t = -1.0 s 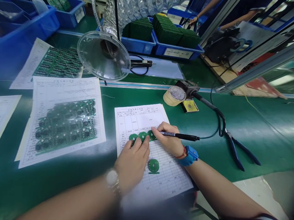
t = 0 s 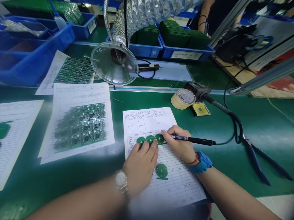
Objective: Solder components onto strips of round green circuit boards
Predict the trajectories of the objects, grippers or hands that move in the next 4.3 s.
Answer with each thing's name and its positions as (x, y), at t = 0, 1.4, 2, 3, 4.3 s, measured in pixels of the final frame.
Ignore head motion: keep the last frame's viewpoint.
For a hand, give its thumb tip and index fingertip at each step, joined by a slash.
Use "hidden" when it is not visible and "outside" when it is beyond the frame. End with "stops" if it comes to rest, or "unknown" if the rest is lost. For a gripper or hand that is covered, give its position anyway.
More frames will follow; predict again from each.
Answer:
black marker pen: (192, 140) (191, 140) (191, 139) (193, 138) (201, 136)
right hand: (162, 131)/(169, 139) (163, 131)/(169, 139) (164, 130)/(169, 139) (165, 130)/(172, 139) (172, 129)/(179, 137)

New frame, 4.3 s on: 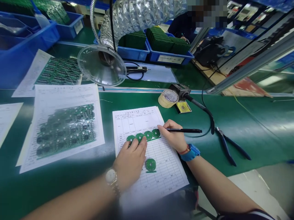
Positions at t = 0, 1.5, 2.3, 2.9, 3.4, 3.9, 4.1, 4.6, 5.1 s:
black marker pen: (183, 130) (185, 129) (178, 152) (176, 155) (175, 155) (176, 155) stops
single round green circuit board: (150, 164) (152, 158) (148, 153) stops
left hand: (146, 155)/(147, 142) (143, 167)/(150, 160) (149, 177)/(152, 162) (152, 179)/(153, 163) stops
right hand: (159, 126)/(165, 133) (163, 124)/(169, 130) (152, 147)/(157, 149) (149, 147)/(156, 156) (149, 147)/(157, 156) (150, 146)/(157, 156) stops

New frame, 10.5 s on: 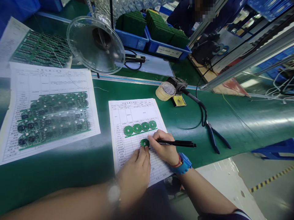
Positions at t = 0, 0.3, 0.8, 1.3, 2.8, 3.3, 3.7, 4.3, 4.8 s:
black marker pen: (174, 143) (174, 143) (178, 146) (176, 147) (182, 142) (186, 144) (183, 144) (193, 134) (163, 122)
small black pen cap: (98, 75) (98, 75) (98, 75) (98, 75) hidden hidden hidden (125, 105) (138, 126)
left hand: (148, 167)/(150, 154) (148, 166)/(150, 154) (147, 166)/(149, 155) (147, 167)/(149, 155) (110, 89)/(108, 82) (105, 86)/(102, 81) (106, 84)/(103, 78) (126, 110)/(124, 103) (138, 129)/(134, 120)
right hand: (150, 136)/(157, 145) (150, 136)/(157, 145) (153, 139)/(160, 147) (151, 140)/(158, 149) (175, 135)/(170, 131) (179, 137)/(173, 132) (173, 136)/(166, 131) (177, 131)/(166, 128) (152, 119)/(148, 124)

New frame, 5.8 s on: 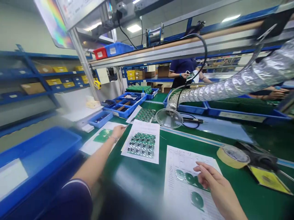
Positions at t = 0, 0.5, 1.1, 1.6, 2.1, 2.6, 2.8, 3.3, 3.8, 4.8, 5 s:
single round green circuit board: (197, 200) (197, 200) (197, 200) (193, 191) (196, 198) (191, 182) (192, 179) (192, 181) (191, 187) (181, 218) (181, 218)
soldering iron: (280, 172) (280, 172) (283, 175) (280, 184) outside outside outside outside outside (223, 209) (223, 209)
white printed form sheet: (193, 189) (193, 189) (193, 189) (193, 189) (193, 189) (193, 189) (193, 189) (193, 189) (193, 189) (190, 174) (190, 172)
right hand: (200, 166)/(196, 165) (199, 163)/(198, 163) (291, 171)/(281, 168) (269, 176)/(275, 173) outside outside outside (291, 205)/(291, 204) (265, 198)/(262, 189) (210, 216)/(212, 193) (210, 216)/(212, 193)

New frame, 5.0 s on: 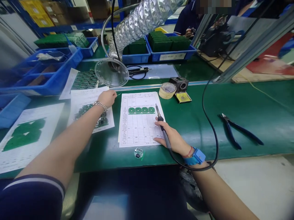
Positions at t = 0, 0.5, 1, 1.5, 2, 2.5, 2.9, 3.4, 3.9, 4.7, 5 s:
soldering iron: (163, 129) (175, 159) (182, 167) (180, 166) (178, 167) (178, 167) (179, 164) (177, 165) (176, 166) (181, 162) (185, 153)
thin solder wire: (118, 95) (128, 158) (134, 160) (137, 158) (137, 158) (139, 157) (135, 157) (137, 160) (138, 160) (128, 150) hidden
left hand: (118, 96)/(117, 98) (124, 159)/(128, 161) (131, 161)/(134, 164) (134, 159)/(135, 162) (135, 158)/(137, 161) (136, 157)/(138, 161) (131, 158)/(135, 159) (133, 161)/(136, 164) (134, 160)/(136, 163) (123, 156)/(128, 154) (134, 160)/(137, 149)
right hand: (156, 138)/(156, 124) (168, 157)/(164, 153) (170, 163)/(167, 161) (167, 163)/(163, 160) (166, 163)/(162, 161) (166, 164)/(162, 162) (168, 162)/(164, 159) (167, 163)/(162, 161) (166, 164)/(161, 162) (172, 160)/(168, 158) (178, 153)/(176, 146)

